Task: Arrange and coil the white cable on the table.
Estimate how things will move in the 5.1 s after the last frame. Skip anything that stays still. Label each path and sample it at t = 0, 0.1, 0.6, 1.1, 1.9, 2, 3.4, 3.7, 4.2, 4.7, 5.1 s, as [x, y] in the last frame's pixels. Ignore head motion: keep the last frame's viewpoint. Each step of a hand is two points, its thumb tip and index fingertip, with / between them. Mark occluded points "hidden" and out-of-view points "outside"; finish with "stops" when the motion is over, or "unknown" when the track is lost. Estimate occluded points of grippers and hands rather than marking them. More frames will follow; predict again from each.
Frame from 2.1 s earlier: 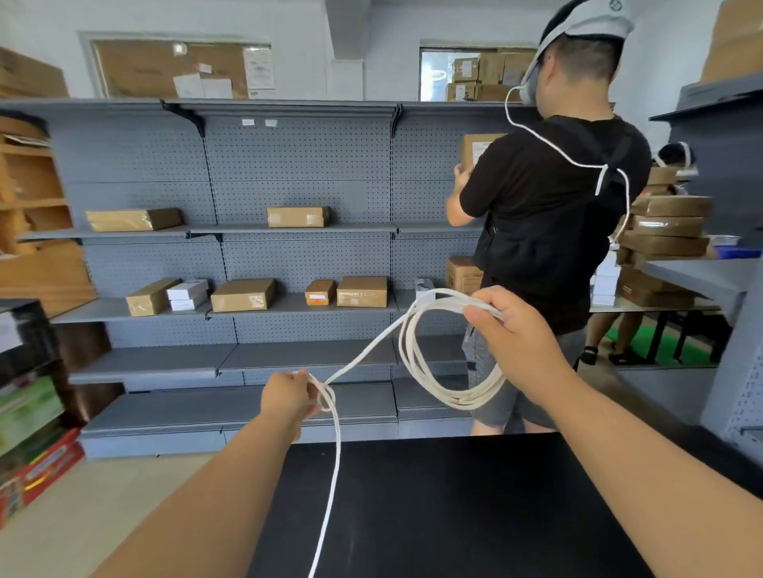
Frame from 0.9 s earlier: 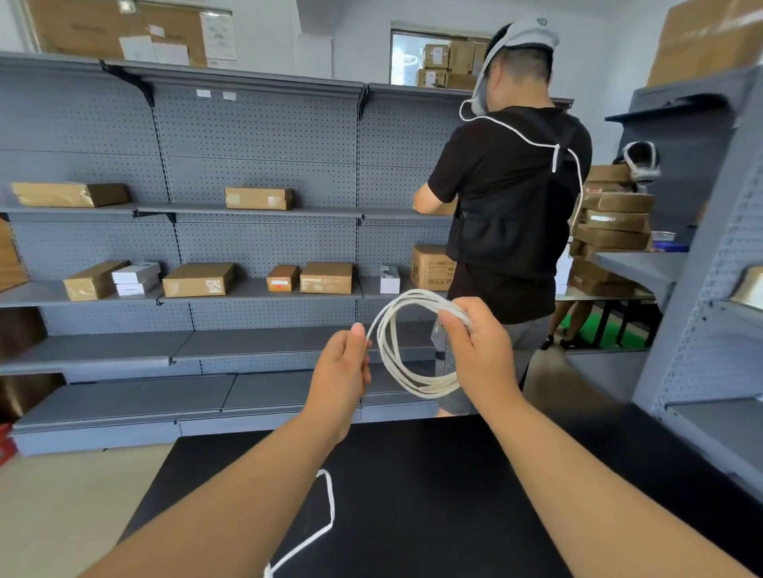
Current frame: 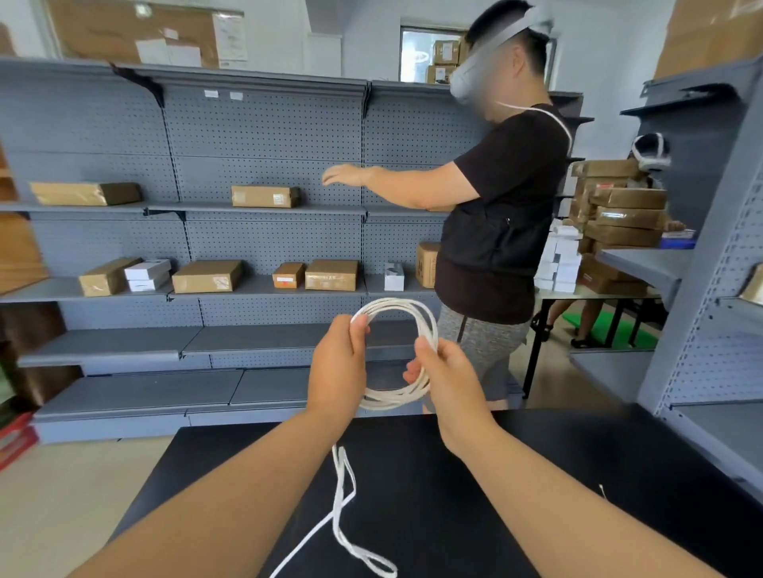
white cable: [391, 355] [386, 365] [374, 417] [393, 384] [374, 415] [373, 415] [394, 415] [415, 393] [447, 363] [408, 360] [386, 353]
left hand: [361, 311]/[369, 332] [367, 313]/[358, 341] [376, 349]/[375, 376] [366, 367]/[385, 383] [368, 369]/[359, 379] [366, 370]/[358, 382] [359, 366]/[372, 414] [338, 352]/[335, 371] [173, 298]/[175, 324] [214, 345]/[213, 353] [358, 402]/[368, 401]
right hand: [417, 336]/[412, 344] [409, 339]/[410, 330] [392, 348]/[387, 360] [439, 329]/[422, 342] [385, 357]/[382, 343] [379, 362]/[376, 357] [393, 359]/[398, 371] [414, 343]/[417, 354] [471, 316]/[471, 337] [419, 307]/[421, 323] [395, 293]/[393, 307]

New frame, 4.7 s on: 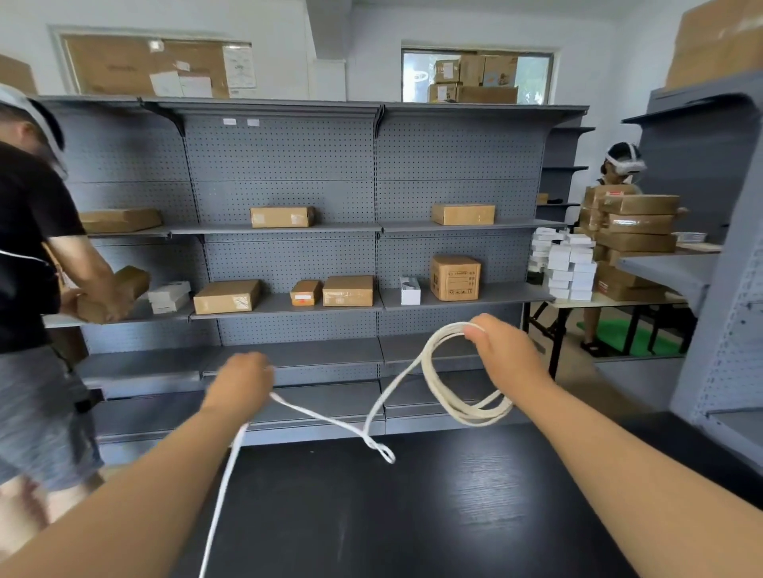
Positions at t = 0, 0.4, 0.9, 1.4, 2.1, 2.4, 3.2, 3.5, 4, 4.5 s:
white cable: [458, 375] [441, 368] [484, 370] [479, 358] [478, 369] [481, 383] [475, 362] [442, 365] [421, 404] [442, 379]
left hand: [265, 366]/[262, 374] [415, 418]/[423, 417] [403, 345]/[421, 352] [449, 347]/[456, 351] [428, 332]/[439, 348] [417, 329]/[424, 341] [450, 342]/[448, 325] [420, 323]/[427, 325] [425, 355]/[418, 360] [420, 358]/[425, 367]
right hand: [468, 322]/[468, 338] [447, 309]/[444, 323] [494, 317]/[496, 332] [531, 314]/[515, 319] [507, 322]/[495, 330] [484, 339]/[490, 347] [515, 319]/[499, 325] [474, 343]/[458, 351] [435, 348]/[429, 358] [471, 323]/[461, 333]

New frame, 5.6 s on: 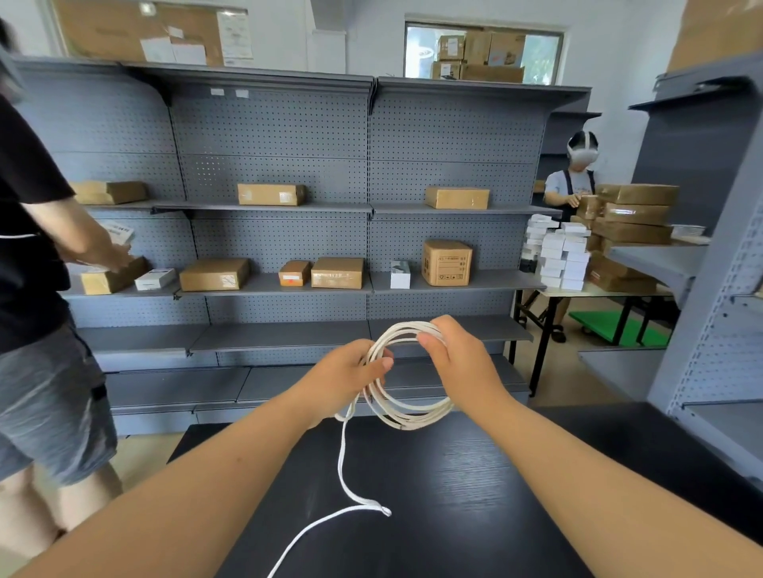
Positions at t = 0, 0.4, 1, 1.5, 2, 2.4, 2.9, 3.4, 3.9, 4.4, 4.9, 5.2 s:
white cable: [405, 378] [410, 393] [475, 364] [457, 345] [432, 371] [442, 369] [431, 356] [401, 383] [396, 378] [403, 367] [393, 377] [386, 379]
left hand: [390, 355]/[393, 360] [386, 352]/[390, 365] [379, 315]/[368, 352] [323, 327]/[316, 353] [371, 326]/[408, 350] [395, 340]/[416, 353] [388, 321]/[416, 333] [401, 322]/[393, 350] [380, 315]/[394, 337] [380, 334]/[390, 348] [381, 336]/[371, 355] [376, 339]/[368, 356]
right hand: [419, 330]/[426, 341] [407, 360]/[411, 347] [481, 316]/[475, 323] [463, 294]/[455, 301] [426, 318]/[424, 329] [438, 317]/[433, 329] [456, 306]/[442, 313] [416, 328]/[416, 317] [420, 313]/[413, 337] [448, 315]/[430, 336] [414, 319]/[402, 336] [403, 328]/[400, 352]

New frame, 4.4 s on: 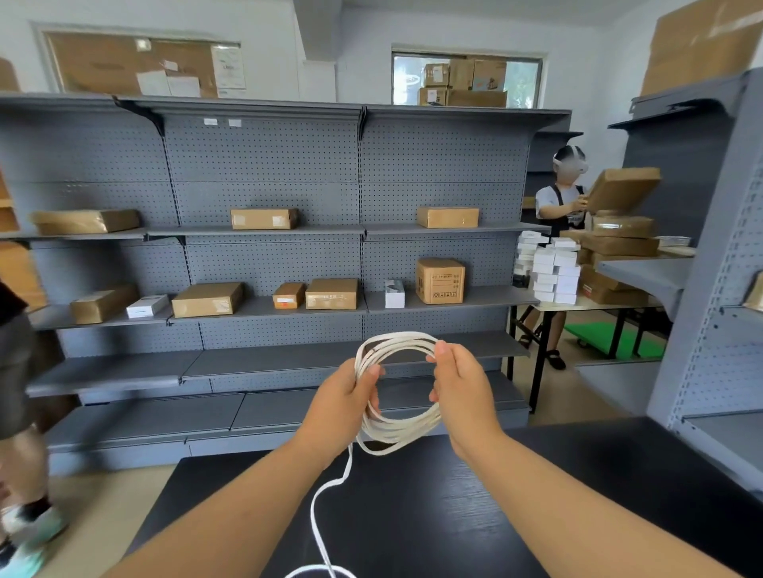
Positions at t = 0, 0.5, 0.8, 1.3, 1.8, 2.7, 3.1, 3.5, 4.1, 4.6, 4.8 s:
white cable: [397, 393] [388, 404] [381, 407] [388, 397] [384, 417] [397, 401] [384, 419] [396, 405] [389, 401] [397, 414] [399, 410]
left hand: [373, 360]/[383, 374] [374, 362]/[365, 382] [369, 365]/[361, 383] [363, 363]/[355, 384] [377, 364]/[362, 369] [372, 352]/[364, 363] [380, 368]/[368, 369] [389, 395]/[381, 390] [369, 362]/[363, 379] [389, 377]/[384, 387] [382, 367]/[384, 382]
right hand: [441, 339]/[424, 360] [407, 344]/[396, 362] [397, 353]/[394, 378] [417, 347]/[405, 370] [398, 344]/[392, 362] [433, 345]/[429, 354] [396, 377]/[400, 379] [416, 351]/[421, 368] [413, 373]/[409, 380] [408, 361]/[408, 366] [413, 360]/[415, 365]

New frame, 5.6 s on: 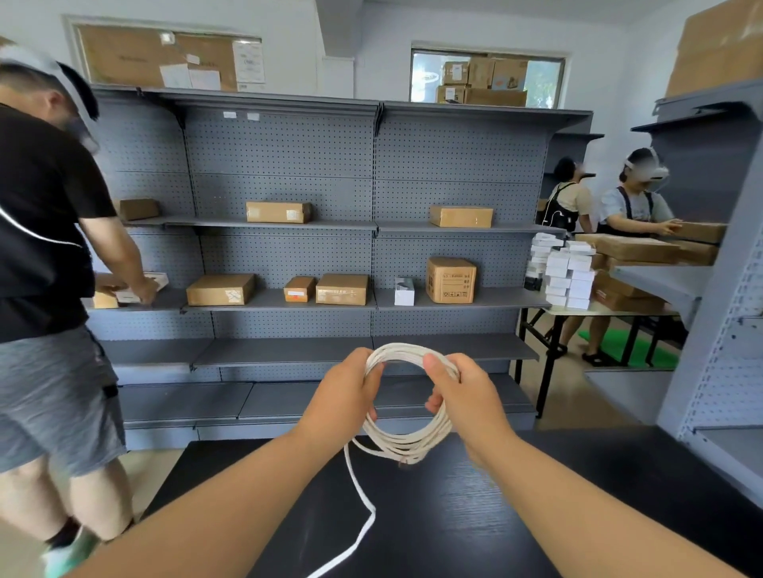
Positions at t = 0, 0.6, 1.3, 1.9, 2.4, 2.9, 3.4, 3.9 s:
white cable: [405, 404] [403, 409] [394, 416] [399, 403] [407, 394] [401, 393] [394, 409] [411, 393]
left hand: [380, 357]/[379, 367] [391, 383]/[388, 380] [387, 367]/[378, 377] [391, 385]/[387, 376] [386, 373]/[389, 359] [372, 352]/[377, 354] [392, 360]/[389, 351] [388, 365]/[391, 364]
right hand: [425, 354]/[426, 370] [413, 357]/[421, 379] [408, 370]/[410, 356] [419, 346]/[421, 366] [443, 338]/[434, 363] [434, 345]/[422, 372] [408, 362]/[403, 368] [438, 345]/[432, 360]

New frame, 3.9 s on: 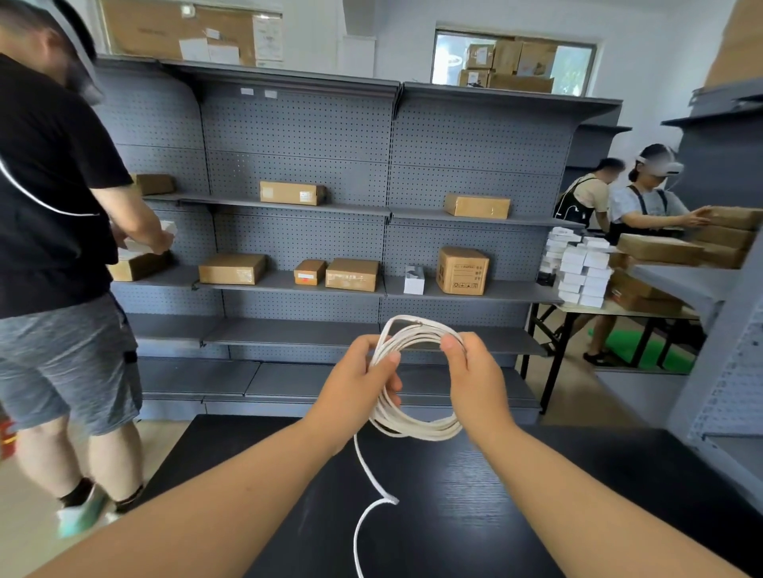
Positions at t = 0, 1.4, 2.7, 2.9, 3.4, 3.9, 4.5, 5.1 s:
white cable: [416, 379] [420, 395] [406, 394] [404, 394] [390, 408] [402, 404] [391, 415] [400, 419]
left hand: [394, 349]/[398, 349] [401, 356]/[402, 365] [396, 363]/[393, 369] [391, 361]/[378, 372] [388, 366]/[376, 367] [396, 377]/[390, 379] [395, 371]/[386, 369] [396, 374]/[396, 380]
right hand: [447, 332]/[440, 347] [455, 335]/[450, 352] [441, 339]/[431, 353] [444, 346]/[430, 365] [415, 358]/[405, 363] [433, 342]/[428, 361] [408, 364]/[401, 363] [417, 361]/[432, 385]

